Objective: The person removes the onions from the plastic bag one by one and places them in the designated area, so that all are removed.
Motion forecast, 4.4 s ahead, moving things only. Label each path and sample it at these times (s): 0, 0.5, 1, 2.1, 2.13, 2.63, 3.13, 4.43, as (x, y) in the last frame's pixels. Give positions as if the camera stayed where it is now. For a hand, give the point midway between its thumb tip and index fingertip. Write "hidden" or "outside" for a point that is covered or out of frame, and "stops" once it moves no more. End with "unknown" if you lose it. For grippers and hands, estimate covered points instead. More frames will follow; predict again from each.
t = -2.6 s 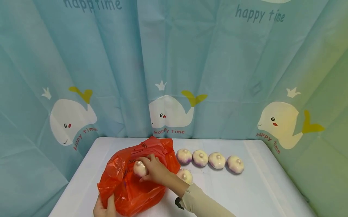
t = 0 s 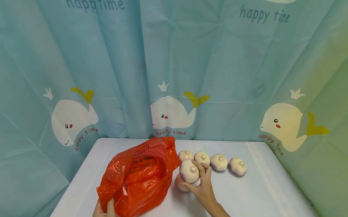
white and purple onion: (190, 171) (200, 171) (210, 171) (206, 180) (206, 180) (205, 180) (205, 180) (206, 183)
right hand: (186, 173) (197, 171) (207, 171) (205, 180) (205, 180) (206, 180) (207, 182) (206, 176)

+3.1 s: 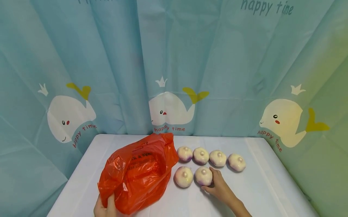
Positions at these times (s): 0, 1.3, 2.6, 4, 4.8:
right hand: (206, 178) (205, 172) (155, 156) (130, 175) unknown

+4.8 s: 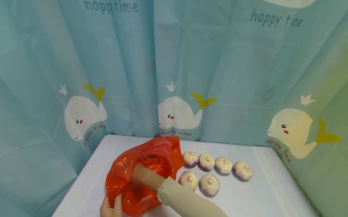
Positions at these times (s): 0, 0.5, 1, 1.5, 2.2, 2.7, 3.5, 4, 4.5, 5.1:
white and purple onion: hidden hidden hidden (133, 178) (145, 159) (155, 158) (170, 159) (182, 159) (195, 160) (202, 165)

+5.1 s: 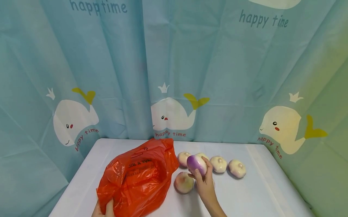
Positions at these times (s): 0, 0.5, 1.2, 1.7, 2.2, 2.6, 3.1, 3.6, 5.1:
white and purple onion: (197, 165) (205, 168) (214, 174) (223, 174) (225, 182) (225, 184) stops
right hand: (199, 164) (206, 166) (215, 175) (223, 175) (227, 183) (228, 186) (228, 187) (225, 172) (147, 161)

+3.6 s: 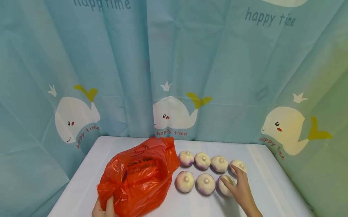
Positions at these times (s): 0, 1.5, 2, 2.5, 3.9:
white and purple onion: (124, 176) (124, 176) (124, 176) hidden (122, 183)
right hand: (227, 173) (149, 161) (135, 173) (124, 180) (119, 185)

